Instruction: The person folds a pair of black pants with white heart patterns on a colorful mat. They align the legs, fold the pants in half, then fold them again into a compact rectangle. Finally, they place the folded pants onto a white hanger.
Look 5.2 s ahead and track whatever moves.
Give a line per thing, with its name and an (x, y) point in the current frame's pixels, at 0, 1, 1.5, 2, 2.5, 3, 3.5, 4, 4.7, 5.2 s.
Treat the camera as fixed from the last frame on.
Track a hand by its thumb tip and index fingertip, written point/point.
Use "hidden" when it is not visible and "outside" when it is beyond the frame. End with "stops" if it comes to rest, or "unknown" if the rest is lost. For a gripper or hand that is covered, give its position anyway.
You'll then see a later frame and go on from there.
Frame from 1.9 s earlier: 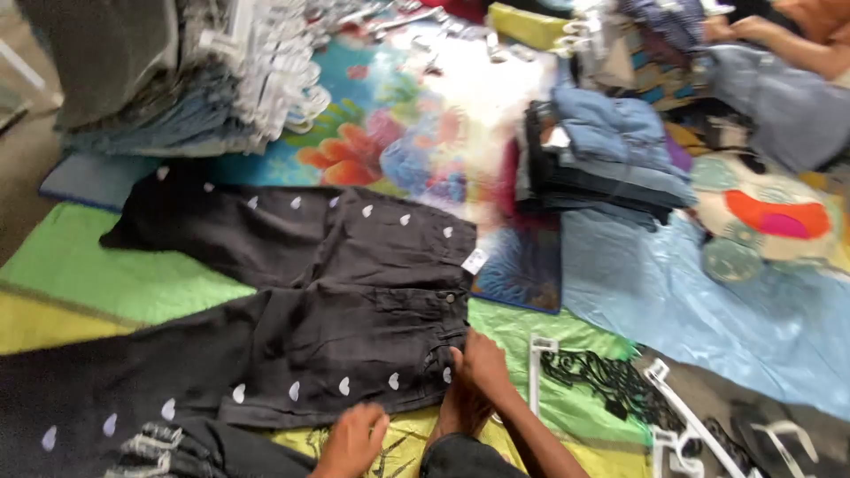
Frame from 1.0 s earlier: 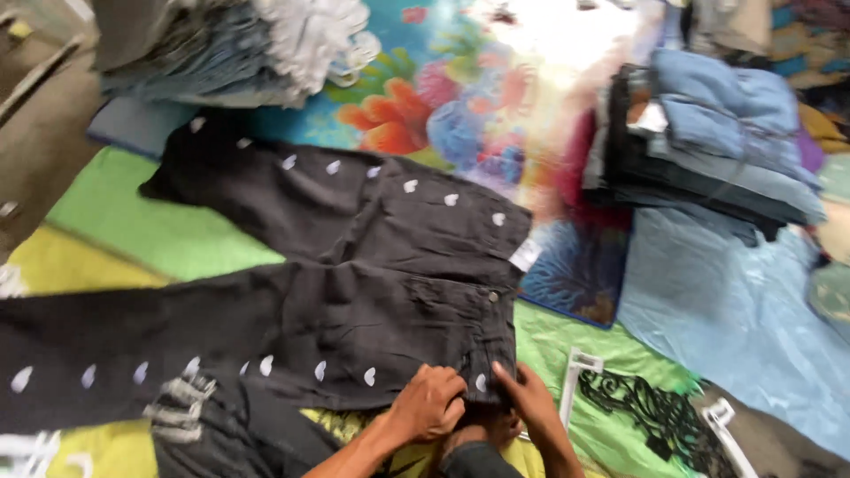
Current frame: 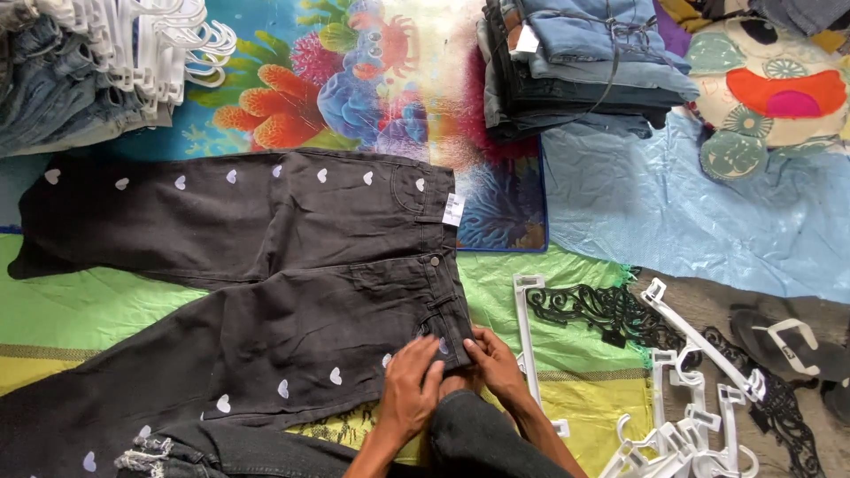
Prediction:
white clip hanger: (527, 355) (527, 355) (531, 334) (534, 252) (502, 267) (510, 262) (505, 267) (495, 266) (493, 268) (486, 268)
left hand: (439, 365)/(438, 339) (465, 340)/(469, 346) (462, 342)/(472, 336) (458, 343)/(458, 342) (457, 344)/(460, 341) (458, 342)/(458, 345) (462, 347)/(469, 360) (463, 352)/(471, 350) (453, 350)/(462, 342) (464, 351)/(480, 349)
right hand: (466, 342)/(459, 334) (474, 337)/(470, 338) (529, 365)/(540, 362) (530, 298)/(527, 283) (507, 330)/(524, 314) (505, 317)/(495, 321) (506, 331)/(499, 327) (496, 333)/(490, 328) (494, 335)/(486, 329) (488, 333)/(483, 328)

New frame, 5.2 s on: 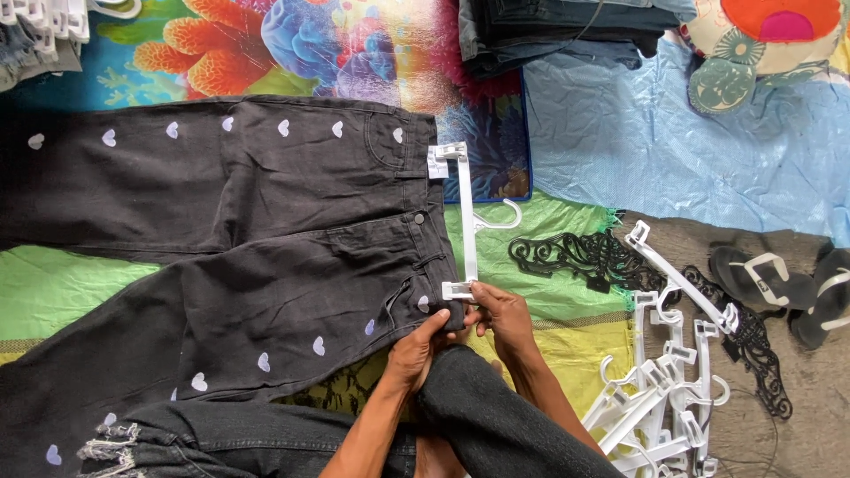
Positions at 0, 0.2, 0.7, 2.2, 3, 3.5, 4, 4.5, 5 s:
black pants with white hearts: (226, 250) (227, 251) (228, 250) (227, 244) (247, 224) (273, 187) (257, 208) stops
left hand: (448, 310)/(465, 306) (453, 312)/(467, 318) (467, 310)/(469, 322) (414, 353)/(423, 371) (425, 140)/(434, 109) (439, 101)/(432, 106) (408, 155)/(414, 140) (346, 173)/(342, 173) (414, 141)/(403, 135)
right hand: (473, 289)/(467, 284) (472, 291)/(464, 286) (475, 292)/(471, 285) (478, 292)/(474, 306) (484, 178)/(484, 180) (456, 147)/(460, 148) (455, 163)/(460, 154) (446, 167)/(465, 158) (441, 155)/(458, 151)

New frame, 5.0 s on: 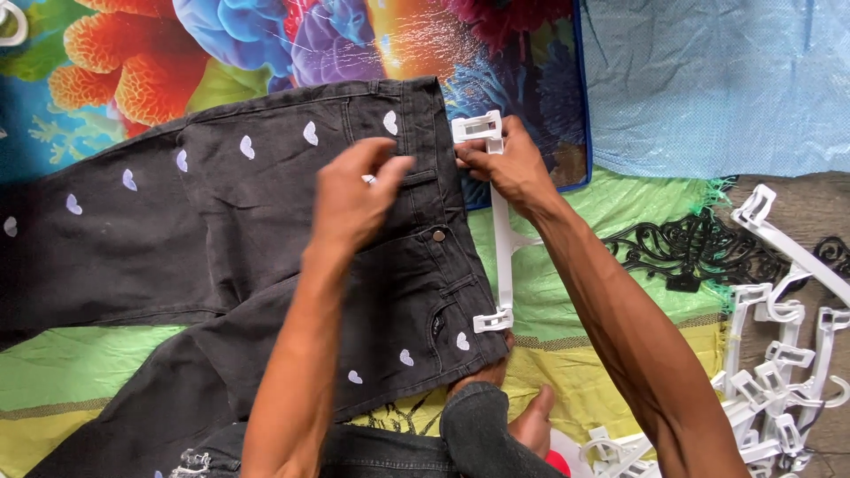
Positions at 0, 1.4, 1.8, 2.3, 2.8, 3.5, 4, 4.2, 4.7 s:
black pants with white hearts: (236, 305) (236, 305) (244, 293) (247, 289) (249, 289) (259, 292) (259, 292) (251, 295) (324, 222)
white clip hanger: (502, 232) (497, 235) (498, 235) (494, 234) (491, 236) (496, 242) (492, 235) (498, 233) (620, 97)
left hand: (412, 157)/(397, 145) (428, 132)/(410, 54) (416, 120)/(403, 97) (412, 115)/(404, 90) (417, 117)/(409, 91) (447, 86)/(435, 47) (326, 365)/(332, 362) (344, 362)/(341, 342) (342, 405)/(347, 378)
right hand: (456, 153)/(481, 133) (440, 158)/(474, 139) (444, 160)/(478, 142) (482, 122)/(469, 133) (472, 123)/(470, 138) (477, 125)/(477, 140) (513, 240)/(534, 255) (489, 300)/(512, 304) (653, 168)/(638, 146)

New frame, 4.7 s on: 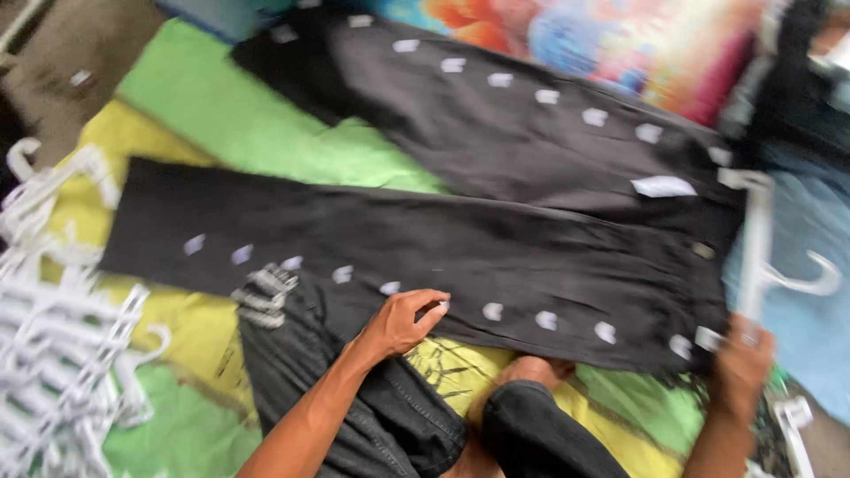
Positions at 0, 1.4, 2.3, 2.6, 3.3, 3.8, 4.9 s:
black pants with white hearts: (471, 202) (505, 204) (513, 206) (509, 202) (511, 203) (504, 201) (504, 202)
white clip hanger: (754, 266) (736, 277) stops
left hand: (443, 309)/(448, 298) (400, 233)/(389, 234) (359, 248)/(344, 243) (345, 247)/(335, 245) (429, 236)/(427, 199) (352, 207)/(335, 216) (349, 259)/(331, 269)
right hand: (740, 332)/(738, 310) (499, 295)/(492, 302) (547, 325)/(553, 323) (537, 321)/(554, 306) (497, 329)/(516, 292) stops

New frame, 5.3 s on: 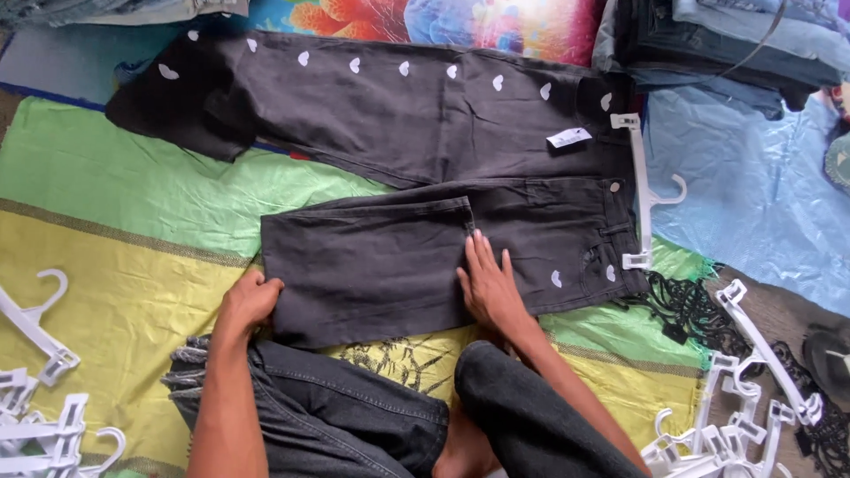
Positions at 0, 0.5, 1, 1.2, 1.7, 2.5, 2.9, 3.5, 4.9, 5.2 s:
black pants with white hearts: (425, 186) (425, 186) (422, 185) (425, 185) (424, 186) (426, 184) (426, 184) (426, 184) (438, 178) (447, 175)
left hand: (282, 284)/(271, 287) (269, 261)/(256, 259) (272, 266)/(269, 269) (295, 265)/(266, 267) (274, 257)/(261, 259) (270, 204)/(293, 204) (333, 266)/(342, 273) (260, 283)/(253, 297) (275, 265)/(274, 237) (386, 220)/(376, 229)
right hand: (459, 273)/(467, 239) (454, 254)/(463, 220) (449, 259)/(460, 219) (448, 257)/(460, 220) (448, 257)/(461, 219) (445, 261)/(447, 229) (442, 261)/(445, 227) (445, 263)/(448, 229) (440, 346)/(456, 283) (462, 330)/(447, 300)

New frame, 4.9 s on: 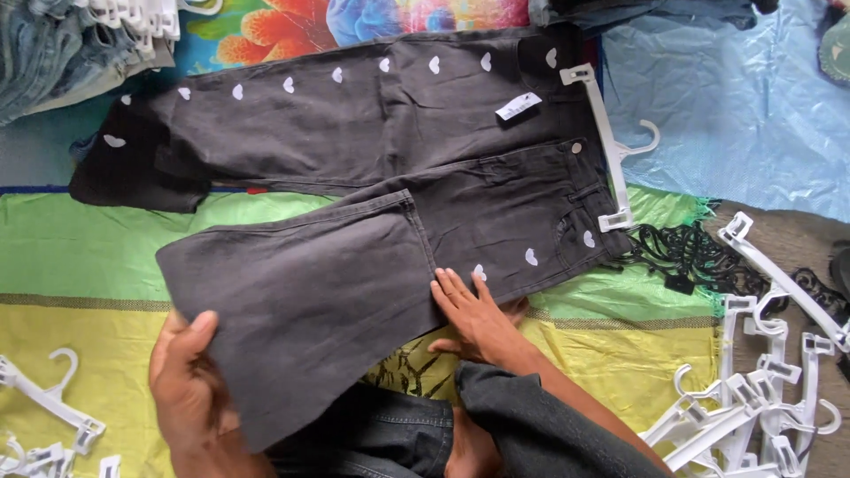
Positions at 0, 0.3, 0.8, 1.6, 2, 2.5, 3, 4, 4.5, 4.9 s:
black pants with white hearts: (379, 186) (384, 181) (394, 167) (413, 178) (412, 180) (410, 182) (418, 191) stops
left hand: (208, 320)/(209, 290) (292, 256)/(286, 268) (535, 109)/(497, 133) (403, 214)/(395, 187) (393, 194)/(398, 186) (408, 212)/(409, 206) (424, 233)/(424, 223) (412, 217)/(407, 201) (451, 247)/(456, 240) (438, 252)/(439, 234)
right hand: (427, 349)/(431, 282) (453, 326)/(432, 300) (462, 329)/(456, 329) (465, 328)/(464, 328) (481, 338)/(485, 342) (500, 343)/(500, 345) (517, 354)/(518, 356) (522, 369)/(529, 374) (504, 322)/(503, 320) (553, 257)/(548, 251)

